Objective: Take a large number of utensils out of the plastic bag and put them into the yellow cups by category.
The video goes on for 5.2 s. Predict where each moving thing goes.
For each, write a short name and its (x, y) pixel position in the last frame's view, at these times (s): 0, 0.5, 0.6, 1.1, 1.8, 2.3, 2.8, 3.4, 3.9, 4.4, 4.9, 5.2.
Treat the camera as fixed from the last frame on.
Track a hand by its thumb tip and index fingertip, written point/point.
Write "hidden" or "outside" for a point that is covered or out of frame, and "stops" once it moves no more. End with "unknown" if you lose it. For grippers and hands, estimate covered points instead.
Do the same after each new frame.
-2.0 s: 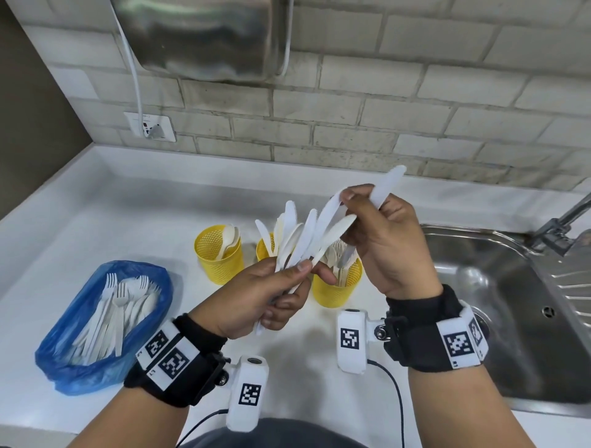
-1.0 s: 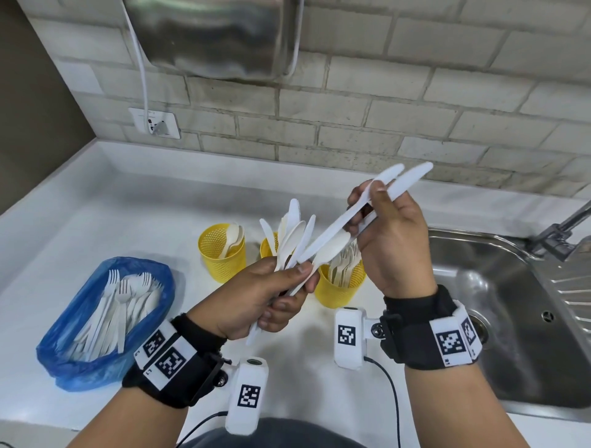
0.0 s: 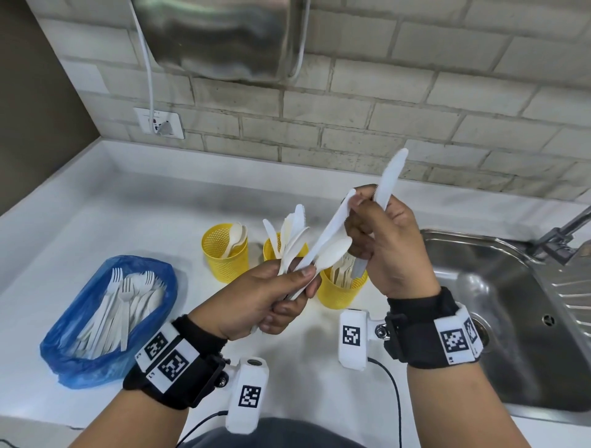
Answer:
bunch of white plastic knives: (380, 199) (400, 204) (421, 205) (349, 211) (362, 193) (450, 203) (341, 227) (315, 229) (324, 223) (339, 222) (300, 217) (287, 227)
bunch of white plastic spoons: (290, 266) (292, 266) (292, 267) (296, 269) (296, 269) (281, 253) (282, 257) (280, 269) (287, 255) (230, 226) (218, 228) (222, 235)
left hand: (313, 268)/(310, 293) (315, 267)/(308, 295) (316, 267)/(307, 295) (318, 271)/(308, 299) (319, 271)/(304, 297) (294, 234)/(283, 275) (286, 227)/(281, 279) (305, 253)/(286, 306) (285, 251)/(286, 236) (227, 216)/(223, 203) (216, 213)/(211, 205) (221, 228)/(214, 220)
right hand: (351, 203)/(350, 209) (401, 183)/(388, 192) (435, 183)/(424, 181) (315, 220)/(315, 229) (343, 186)/(327, 209) (445, 185)/(425, 202) (308, 228)/(310, 232) (297, 232)/(286, 229) (300, 220)/(301, 227) (332, 209)/(326, 211) (296, 203)/(289, 206) (280, 229)/(274, 221)

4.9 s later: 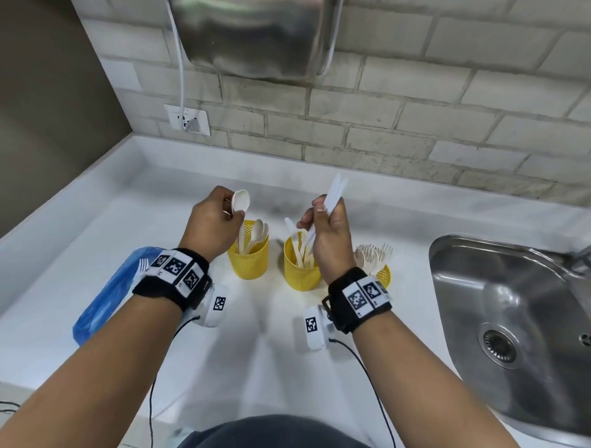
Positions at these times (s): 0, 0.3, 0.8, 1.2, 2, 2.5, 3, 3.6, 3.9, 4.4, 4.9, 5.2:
bunch of white plastic knives: (323, 217) (309, 227) (302, 246) stops
bunch of white plastic spoons: (241, 224) (244, 232) (247, 240) stops
bundle of mixed white plastic cutlery: (141, 272) (141, 272) (141, 272) (141, 272) (141, 272) (141, 272) (141, 272) (109, 291) (110, 296) (99, 296) (96, 298) (104, 298)
left hand: (240, 210)/(235, 201) (244, 225)/(237, 216) (251, 244)/(247, 232) (246, 258)/(248, 252) (246, 272)/(247, 259) (181, 303)/(175, 293) (129, 344)/(125, 326) (134, 317)/(134, 298) (136, 315)/(124, 293) (135, 315)/(120, 312) (126, 307)/(123, 306) (130, 311)/(122, 300)
right hand: (320, 203)/(313, 206) (303, 228)/(297, 220) (309, 246)/(304, 231) (312, 269)/(310, 274) (300, 277)/(301, 276) (253, 319)/(252, 316) (174, 353)/(167, 336) (155, 328)/(144, 324) (164, 326)/(162, 334) (162, 308)/(164, 319) (154, 305)/(160, 314) (153, 301)/(160, 312)

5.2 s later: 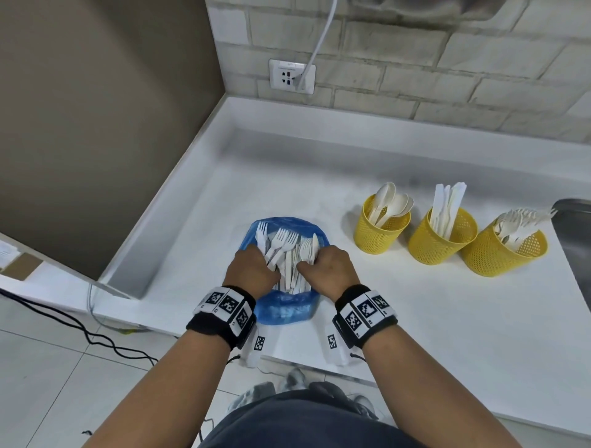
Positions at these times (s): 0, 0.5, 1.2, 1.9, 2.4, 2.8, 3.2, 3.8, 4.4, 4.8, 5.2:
bundle of mixed white plastic cutlery: (289, 260) (283, 256) (285, 257) (283, 263) (276, 259) (275, 259) (276, 260) (286, 255) (244, 238) (265, 251) (273, 253)
left hand: (275, 273)/(264, 263) (273, 265)/(262, 271) (285, 260)/(281, 272) (280, 281)/(285, 289) (279, 275)/(280, 280) (272, 279)/(272, 288) (283, 276)/(285, 277) (298, 275)/(296, 256) (266, 240)/(261, 239) (264, 271)/(258, 267) (269, 269)/(262, 264)
right hand: (301, 264)/(314, 274) (290, 263)/(302, 267) (289, 264)/(301, 270) (292, 262)/(294, 280) (281, 260)/(284, 282) (305, 247)/(305, 253) (300, 229)/(298, 229) (302, 230)/(299, 208) (308, 245)/(295, 245) (284, 276)/(281, 271) (290, 278)/(285, 270)

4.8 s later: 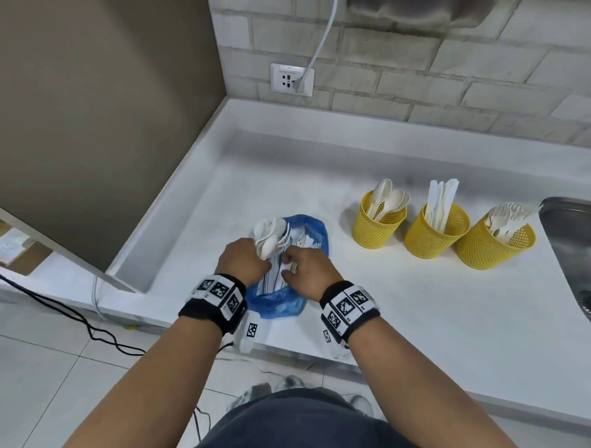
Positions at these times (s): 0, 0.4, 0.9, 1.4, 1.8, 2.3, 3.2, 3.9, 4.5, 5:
bundle of mixed white plastic cutlery: (268, 245) (275, 247) (271, 240) (269, 237) (273, 237) (302, 230) (336, 206) (379, 207) (400, 188) (427, 201)
left hand: (266, 264)/(260, 261) (271, 263)/(264, 258) (269, 259)/(260, 250) (274, 259)/(269, 249) (279, 261)/(276, 249) (316, 248)/(306, 229) (348, 223)/(351, 217) (412, 233)/(404, 206) (440, 203)/(438, 193) (466, 227)/(462, 203)
right hand: (286, 269)/(283, 264) (291, 271)/(287, 264) (292, 271)/(288, 261) (284, 254)/(282, 253) (284, 249)/(288, 247) (313, 237)/(308, 228) (354, 197)/(343, 182) (372, 249)/(366, 248) (389, 242)/(382, 225) (431, 213)/(414, 195)

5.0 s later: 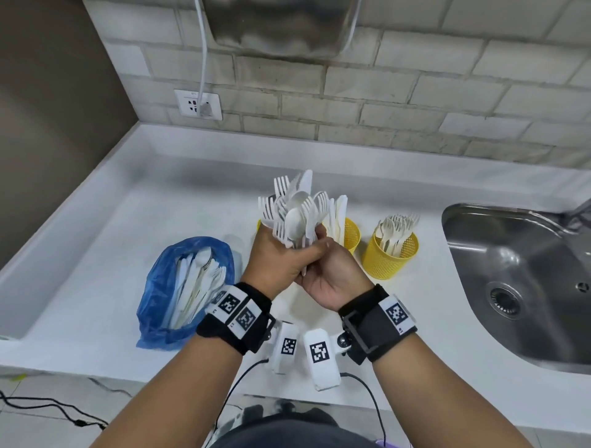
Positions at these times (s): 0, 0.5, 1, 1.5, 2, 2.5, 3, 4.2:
bundle of mixed white plastic cutlery: (293, 222) (313, 227) (325, 240) (300, 226) (270, 221) (249, 219) (245, 206) (254, 201)
bunch of white plastic forks: hidden hidden hidden hidden (305, 221) (280, 221) (283, 198) (308, 186)
left hand: (325, 245)/(317, 222) (342, 244)/(340, 228) (355, 258)/(349, 251) (328, 251)/(335, 232) (294, 242)/(293, 220) (267, 236)/(264, 210) (266, 227)/(265, 205) (270, 219)/(265, 193)
right hand: (302, 232)/(287, 216) (336, 234)/(323, 233) (374, 225)/(367, 218) (348, 217)/(346, 213) (314, 219)/(311, 222) (302, 217)/(294, 207) (293, 194)/(291, 193) (274, 188)/(282, 183)

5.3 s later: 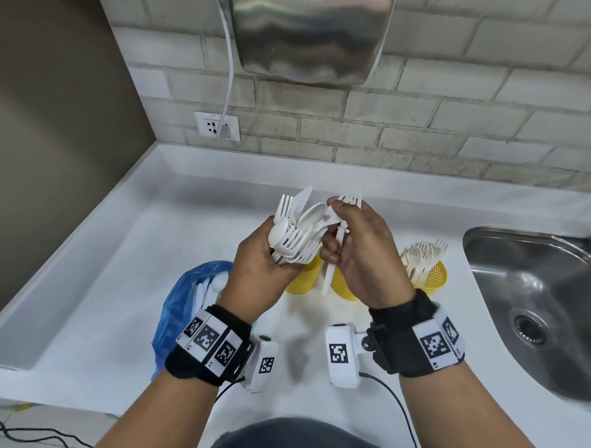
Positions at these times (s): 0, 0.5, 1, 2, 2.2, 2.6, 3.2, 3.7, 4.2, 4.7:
bundle of mixed white plastic cutlery: (297, 232) (293, 232) (292, 239) (314, 252) (317, 250) (316, 249) (316, 257) (314, 256) (312, 254) (315, 247)
bunch of white plastic forks: (340, 236) (363, 215) (379, 176) (377, 173) (398, 172) (413, 181) (359, 205) (354, 205) (381, 188) (353, 196)
left hand: (310, 255)/(303, 229) (305, 254)/(300, 234) (304, 271)/(300, 267) (318, 285)/(327, 261) (323, 283)/(326, 261) (322, 282)/(327, 261) (311, 287)/(322, 262) (313, 281)/(322, 251) (311, 279)/(321, 249) (306, 263)/(314, 223)
right hand: (331, 205)/(330, 208) (377, 183)/(352, 195) (353, 169)/(344, 167) (355, 162)/(345, 156) (394, 142)/(389, 147) (400, 153)/(399, 167) (329, 213)/(323, 217) (322, 206)/(324, 222) (352, 180)/(355, 195) (316, 191)/(337, 206)

